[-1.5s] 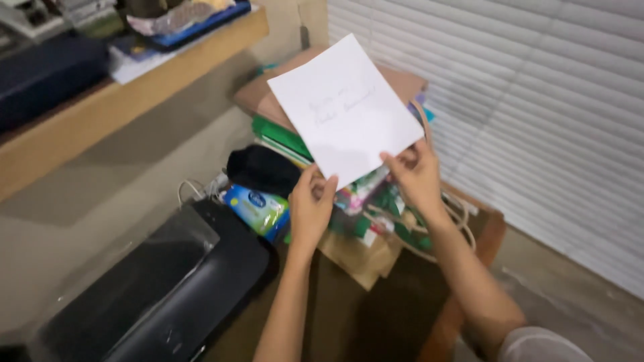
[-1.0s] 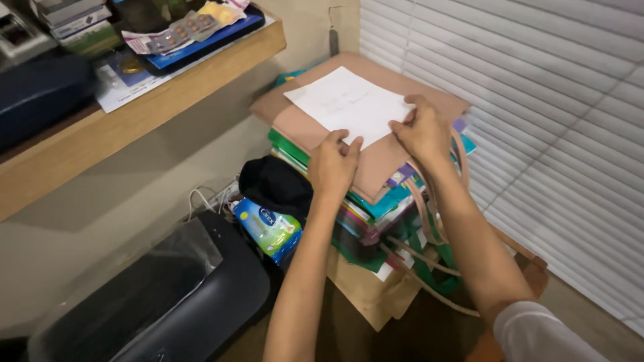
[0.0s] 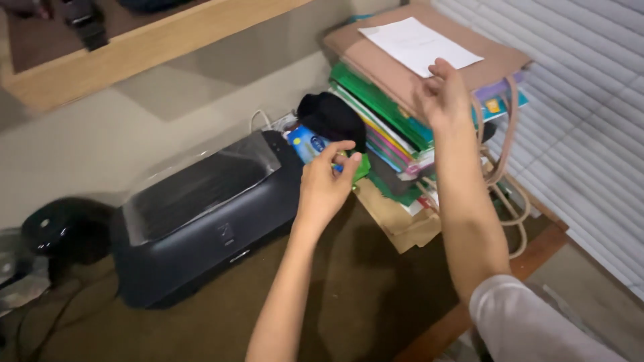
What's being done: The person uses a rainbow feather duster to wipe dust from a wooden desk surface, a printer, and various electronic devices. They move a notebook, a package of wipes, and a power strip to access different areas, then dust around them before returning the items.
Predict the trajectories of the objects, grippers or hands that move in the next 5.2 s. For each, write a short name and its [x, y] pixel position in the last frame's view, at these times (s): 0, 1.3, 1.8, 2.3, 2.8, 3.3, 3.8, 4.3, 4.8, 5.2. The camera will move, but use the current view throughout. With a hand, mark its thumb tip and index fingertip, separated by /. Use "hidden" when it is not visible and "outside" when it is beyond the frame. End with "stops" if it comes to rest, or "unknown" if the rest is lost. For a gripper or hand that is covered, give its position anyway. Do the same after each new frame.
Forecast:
white handwritten paper sheet: [421, 46] [568, 191] [517, 166] [515, 150] [499, 121] [503, 115] [507, 85] [497, 79] [500, 85] [500, 85]
pinkish-tan tote bag: [423, 60] [441, 48] [457, 46] [453, 43] [454, 42] [448, 39] [446, 35] [457, 32] [443, 44] [437, 58]
left hand: [357, 156]/[355, 148] [489, 60]/[491, 51] outside/[502, 3] outside/[492, 6] outside/[498, 10] [480, 11]/[493, 18] [481, 19]/[496, 23] [490, 19]/[502, 24] [467, 89]/[466, 72] [349, 189]/[348, 178]
right hand: [436, 67]/[440, 61] [621, 238]/[614, 229] [580, 200]/[571, 193] [565, 183]/[556, 175] [540, 165]/[535, 160] [548, 155]/[547, 150] [525, 121]/[544, 112] [499, 100]/[518, 91] [463, 109]/[483, 95] [361, 191]/[373, 169]

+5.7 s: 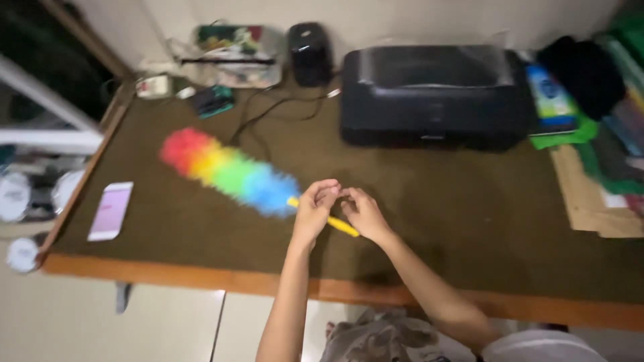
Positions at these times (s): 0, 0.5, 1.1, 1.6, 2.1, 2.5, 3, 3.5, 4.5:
rainbow feather duster: [241, 179] [244, 180] [215, 171] [194, 153] [190, 157] [181, 149] [184, 155] [201, 136] [164, 118]
small red-switch socket with green cord: [153, 87] [153, 87] [153, 87] [153, 87] [182, 91] [204, 112] [264, 151] [254, 149] [254, 149]
long white power strip: hidden [173, 59] [173, 59] [173, 59] [173, 59] [173, 59] [173, 59] [173, 59] [193, 72]
left hand: [335, 190]/[335, 181] [247, 228]/[248, 219] [213, 189]/[214, 184] [187, 124]/[186, 116] [190, 116]/[183, 81] [207, 132]/[214, 109] [266, 169]/[272, 146] [218, 82]/[230, 78] [206, 90]/[205, 65]
right hand: [339, 205]/[337, 195] [292, 219]/[294, 196] [259, 201]/[253, 184] [227, 170]/[237, 177] [229, 182]/[246, 180] [220, 170]/[233, 172] [216, 189]/[227, 189] [222, 173]/[236, 168] [192, 171]/[193, 156]

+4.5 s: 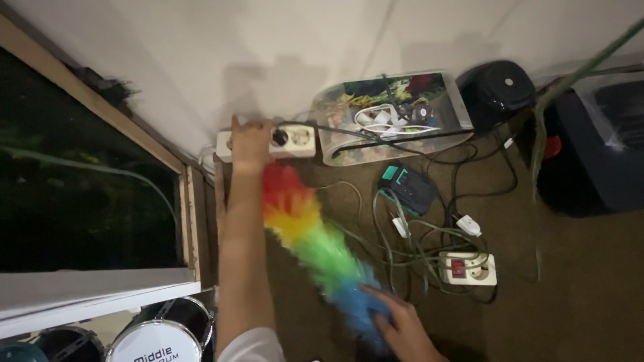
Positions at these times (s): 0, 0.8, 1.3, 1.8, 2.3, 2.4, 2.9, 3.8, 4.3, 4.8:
rainbow feather duster: [327, 259] [293, 262] [360, 236] [367, 267] [342, 242] [333, 234] outside [353, 337] [360, 322] [380, 298]
white smartphone: outside outside outside outside outside outside [280, 315] [249, 218] [253, 222] [253, 222]
left hand: [278, 160]/[269, 125] [270, 151]/[262, 114] [265, 160]/[262, 135] [306, 265]/[289, 252] outside/[279, 356] outside/[278, 356] [292, 296]/[236, 282] [272, 209]/[236, 183] [257, 243]/[214, 242] [299, 361]/[273, 359]
right hand: [376, 316]/[361, 289] [345, 302]/[326, 278] [409, 303]/[398, 276] [408, 331]/[399, 308] [392, 275]/[377, 254] [379, 265]/[368, 248] outside/[412, 355] [432, 331]/[418, 322] [409, 327]/[415, 329] [436, 314]/[437, 311]

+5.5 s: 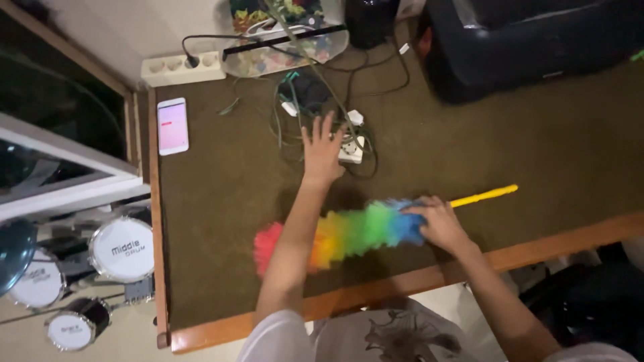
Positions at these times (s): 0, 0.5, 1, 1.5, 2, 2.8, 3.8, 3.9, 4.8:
rainbow feather duster: [367, 228] [372, 232] [371, 237] [385, 221] [482, 209] [416, 156] [421, 133] [420, 131] [381, 110]
small red-switch socket with green cord: [347, 149] [276, 129] [218, 122] stops
black and teal pouch: [304, 93] [304, 93] [304, 93] [304, 93] [304, 93] [294, 69] [273, 10] stops
black USB cable: [362, 126] [362, 126] [362, 126] [353, 139] [326, 132] [363, 68] stops
small clear fish tank holding chargers: [282, 35] [282, 35] [282, 35] [282, 35] [282, 35] [282, 35] [278, 22] [276, 27] [273, 13]
left hand: [341, 169]/[343, 128] [279, 147]/[260, 123] [218, 117]/[208, 105] [346, 172]/[360, 134] [320, 157]/[328, 149] [317, 77]/[303, 58] [286, 30]/[287, 46] [287, 35]/[295, 43] [285, 34]/[289, 38]
right hand: [421, 227]/[404, 213] [391, 213]/[385, 204] [441, 233]/[436, 216] [448, 280]/[446, 264] [509, 290]/[508, 274] [452, 220]/[449, 221] [455, 188]/[459, 184] [455, 187]/[458, 183] [437, 151]/[431, 137]

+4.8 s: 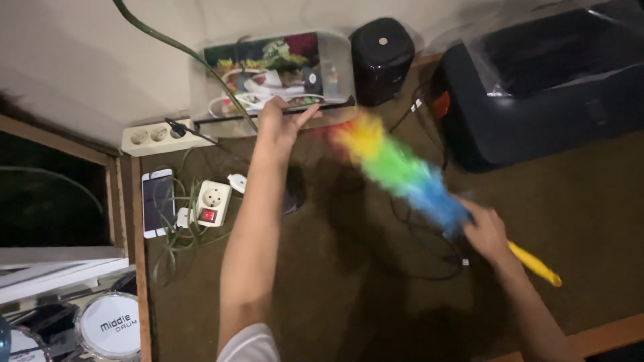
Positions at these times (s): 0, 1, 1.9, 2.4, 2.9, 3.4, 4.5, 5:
rainbow feather duster: [395, 169] [308, 155] [398, 220] [397, 193] [429, 191] [484, 218] [474, 225] [361, 310]
black and teal pouch: [290, 191] [290, 191] [275, 202] [272, 205] [261, 168] [257, 176] stops
black USB cable: [423, 241] [423, 241] [423, 241] [423, 241] [423, 241] [412, 245] [350, 147] [327, 144]
left hand: [287, 103]/[292, 102] [291, 97]/[292, 98] [294, 89]/[294, 98] [290, 218]/[265, 198] [303, 180]/[290, 160] [433, 247]/[405, 209] [310, 101]/[312, 96] [290, 121]/[299, 106]
right hand: [461, 220]/[453, 200] [362, 183]/[351, 167] [495, 266]/[465, 244] [472, 252]/[453, 230] [493, 257]/[485, 240] [535, 307]/[534, 286] [528, 299]/[520, 277] [452, 333]/[428, 324]

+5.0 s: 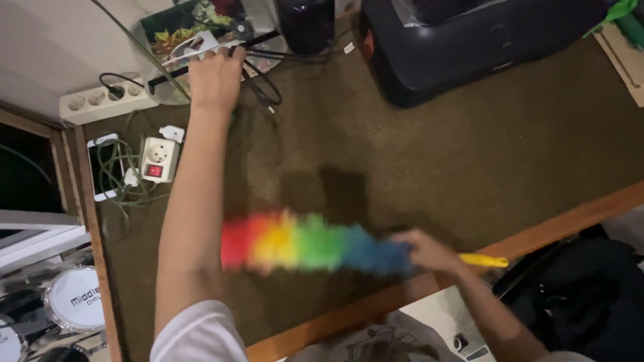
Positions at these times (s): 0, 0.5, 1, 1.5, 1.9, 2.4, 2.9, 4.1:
rainbow feather duster: [320, 246] [311, 172] [335, 178] [293, 213] [259, 304] [233, 285] [200, 335] [423, 221]
black USB cable: [260, 80] [274, 88] [262, 114] [276, 135] stops
left hand: [229, 69]/[237, 53] [246, 71]/[268, 49] [231, 122]/[240, 95] [226, 198]/[230, 180] [149, 303]/[151, 285] [137, 354]/[136, 342] outside [317, 322]/[320, 312]
right hand: [403, 256]/[381, 250] [373, 217]/[355, 209] [397, 226]/[384, 205] [366, 234]/[354, 227] [337, 327]/[319, 303] [288, 338]/[284, 316] outside/[275, 344] [440, 309]/[439, 296]

